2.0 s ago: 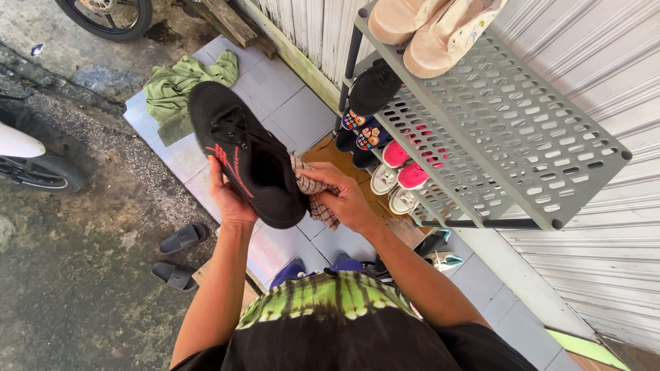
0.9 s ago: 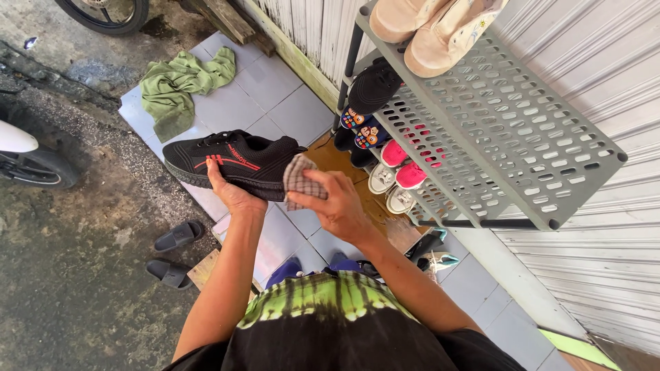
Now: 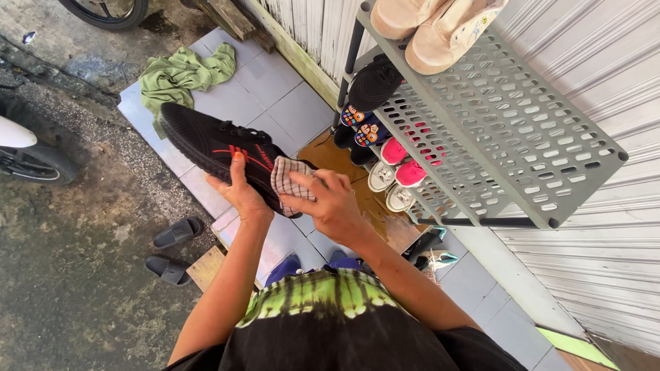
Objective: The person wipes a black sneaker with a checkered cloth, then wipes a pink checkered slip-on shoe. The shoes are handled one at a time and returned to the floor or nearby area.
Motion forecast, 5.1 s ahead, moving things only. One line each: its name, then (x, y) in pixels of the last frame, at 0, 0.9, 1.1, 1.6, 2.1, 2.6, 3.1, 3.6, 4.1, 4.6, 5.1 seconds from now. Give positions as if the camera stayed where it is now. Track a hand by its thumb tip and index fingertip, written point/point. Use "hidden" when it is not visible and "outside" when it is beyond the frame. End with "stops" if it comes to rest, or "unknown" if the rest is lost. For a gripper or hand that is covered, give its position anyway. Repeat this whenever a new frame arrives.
black sneaker with red markings: (232, 155) (256, 163) (273, 161) (297, 173) (302, 186) (304, 200) (304, 203) (303, 201) (306, 203) (289, 184) (298, 187)
checkered cloth: (293, 183) (313, 180) (301, 193) (311, 172) (319, 158) (325, 143) (314, 156) (314, 152) (345, 129) (326, 171) (317, 134)
left hand: (242, 150)/(219, 154) (245, 153)/(227, 155) (249, 155)/(262, 156) (281, 162)/(291, 156) (298, 168)/(305, 157) (308, 183)/(310, 166) (311, 193)/(311, 171) (309, 196)/(305, 172) (309, 199)/(309, 175) (265, 169)/(286, 178) (279, 166)/(294, 182)
right hand: (302, 197)/(280, 198) (330, 192)/(305, 194) (318, 202)/(296, 209) (331, 181)/(304, 189) (339, 168)/(314, 174) (340, 155)/(320, 159) (330, 167)/(305, 173) (323, 168)/(302, 169) (360, 140)/(335, 132) (331, 181)/(319, 156) (333, 154)/(307, 141)

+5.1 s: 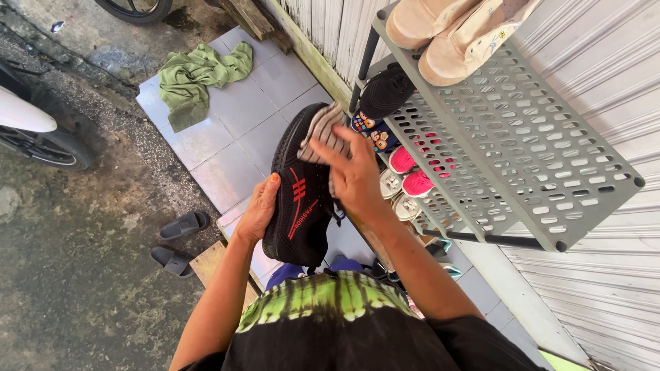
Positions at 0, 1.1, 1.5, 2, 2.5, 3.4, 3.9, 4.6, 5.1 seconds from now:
black sneaker with red markings: (301, 188) (260, 160) (232, 154) (222, 158) (247, 156) (286, 187) (254, 162) (218, 154) (222, 152)
checkered cloth: (322, 136) (299, 185) (298, 204) (293, 194) (304, 187) (322, 127) (294, 189) (295, 187) (288, 170)
left hand: (283, 166)/(298, 183) (237, 157)/(249, 158) (211, 159)/(217, 150) (208, 159)/(209, 145) (206, 166)/(249, 147) (264, 166)/(293, 168) (232, 150)/(245, 147) (182, 158)/(210, 136) (215, 151)/(232, 139)
right hand: (337, 156)/(312, 142) (317, 195)/(293, 202) (314, 216)/(293, 224) (306, 207)/(285, 214) (329, 185)/(304, 198) (344, 139)/(316, 128) (306, 197)/(286, 182) (314, 191)/(286, 187) (297, 188)/(272, 185)

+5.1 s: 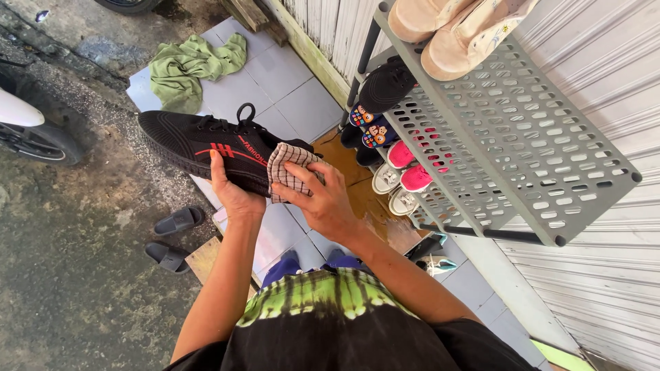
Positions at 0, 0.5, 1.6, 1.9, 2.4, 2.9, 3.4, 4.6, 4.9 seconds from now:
black sneaker with red markings: (222, 153) (221, 161) (283, 177) (293, 189) (299, 194) (296, 199) (293, 203) (241, 148) (240, 142)
checkered cloth: (290, 170) (300, 172) (330, 139) (362, 120) (352, 114) (333, 126) (332, 131) (338, 181) (283, 144)
left hand: (215, 152)/(231, 139) (202, 152)/(220, 143) (261, 168)/(298, 172) (262, 178)/(286, 179) (287, 178)/(297, 183) (315, 197)/(305, 163) (311, 206)/(303, 168) (227, 149)/(238, 140) (272, 154)/(239, 136)
right hand: (299, 188)/(273, 186) (318, 187)/(294, 187) (344, 147)/(323, 152) (380, 129)/(361, 115) (371, 130)/(350, 113) (348, 136)/(325, 131) (349, 142)/(325, 138) (347, 187)/(325, 156) (303, 163)/(274, 150)

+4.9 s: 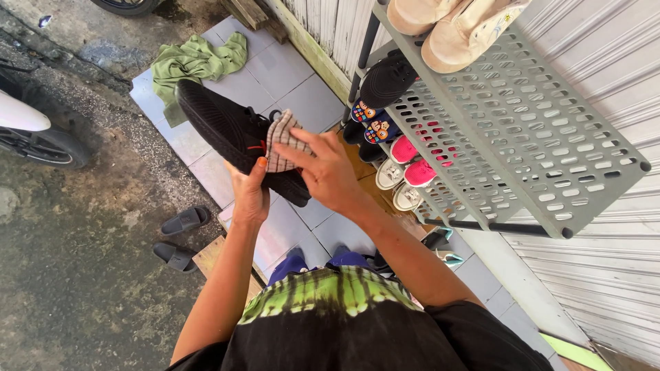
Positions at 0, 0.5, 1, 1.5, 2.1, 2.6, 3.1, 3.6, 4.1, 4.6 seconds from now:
black sneaker with red markings: (242, 141) (226, 149) (240, 152) (282, 168) (296, 185) (262, 153) (256, 143) (244, 131) (286, 157) (296, 166)
checkered cloth: (286, 142) (317, 166) (306, 182) (316, 168) (347, 126) (320, 198) (300, 166) (316, 187) (340, 126) (348, 128)
left hand: (274, 153)/(241, 136) (202, 149)/(231, 133) (209, 151)/(243, 138) (250, 155)/(291, 151) (267, 172)/(310, 188) (233, 149)/(265, 143) (250, 151)/(259, 147) (251, 151)/(241, 143) (260, 161)/(274, 154) (279, 161)/(288, 150)
right hand: (306, 161)/(276, 148) (331, 179)/(307, 177) (327, 190)/(298, 192) (330, 176)/(308, 179) (360, 142)/(346, 116) (324, 197)/(306, 178) (323, 173)/(294, 168) (341, 190)/(313, 195) (352, 137)/(332, 133) (360, 141)/(338, 139)

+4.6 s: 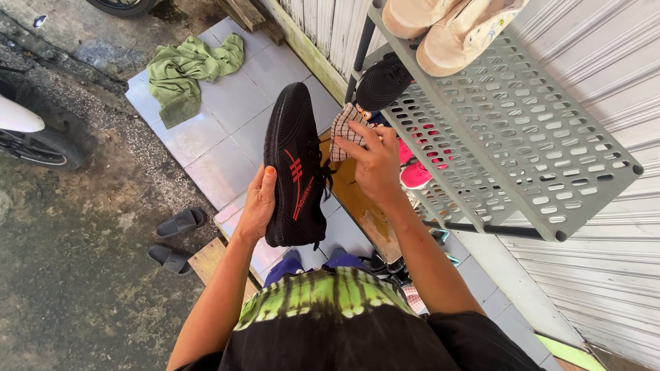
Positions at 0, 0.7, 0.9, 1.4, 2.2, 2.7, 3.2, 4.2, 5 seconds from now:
black sneaker with red markings: (295, 167) (310, 185) (310, 190) (310, 179) (286, 156) (262, 143) (239, 157) (267, 158) (298, 193)
checkered cloth: (348, 130) (319, 149) (364, 117) (352, 145) (309, 142) (298, 169) (309, 168) (308, 179) (366, 110)
left hand: (278, 162)/(287, 151) (306, 175)/(307, 150) (306, 180)/(308, 157) (292, 168)/(307, 173) (266, 158)/(278, 154) (256, 145)/(253, 140) (218, 148)/(228, 154) (234, 157)/(280, 152) (281, 186)/(304, 185)
right hand: (359, 143)/(337, 141) (341, 164)/(304, 165) (379, 131)/(355, 124) (354, 161)/(348, 125) (323, 160)/(298, 155) (313, 186)/(290, 186) (325, 184)/(297, 185) (328, 184)/(304, 192) (388, 121)/(364, 116)

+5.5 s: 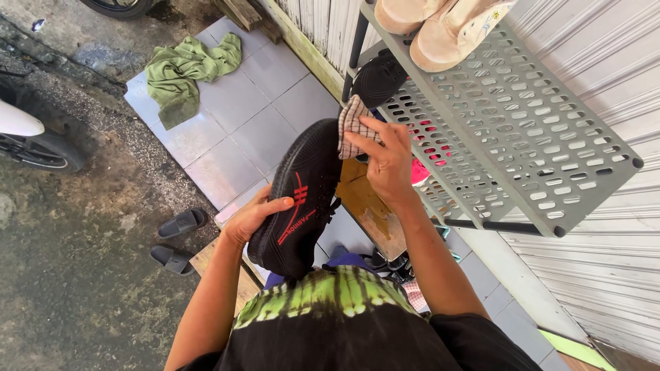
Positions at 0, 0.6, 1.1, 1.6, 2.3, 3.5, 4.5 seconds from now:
black sneaker with red markings: (299, 198) (300, 201) (295, 207) (294, 194) (277, 163) (238, 161) (293, 163)
checkered cloth: (355, 127) (360, 123) (332, 136) (334, 156) (292, 189) (332, 171) (314, 150)
left hand: (297, 202)/(301, 188) (313, 214)/(308, 174) (310, 217)/(307, 174) (298, 191)/(301, 184) (266, 153)/(262, 140) (203, 166)/(236, 161) (290, 175)/(291, 174)
right hand: (377, 139)/(345, 136) (383, 136)/(353, 130) (355, 146)/(326, 148) (341, 169)/(330, 144) (305, 208)/(283, 211) (345, 180)/(328, 190) (330, 162)/(304, 158)

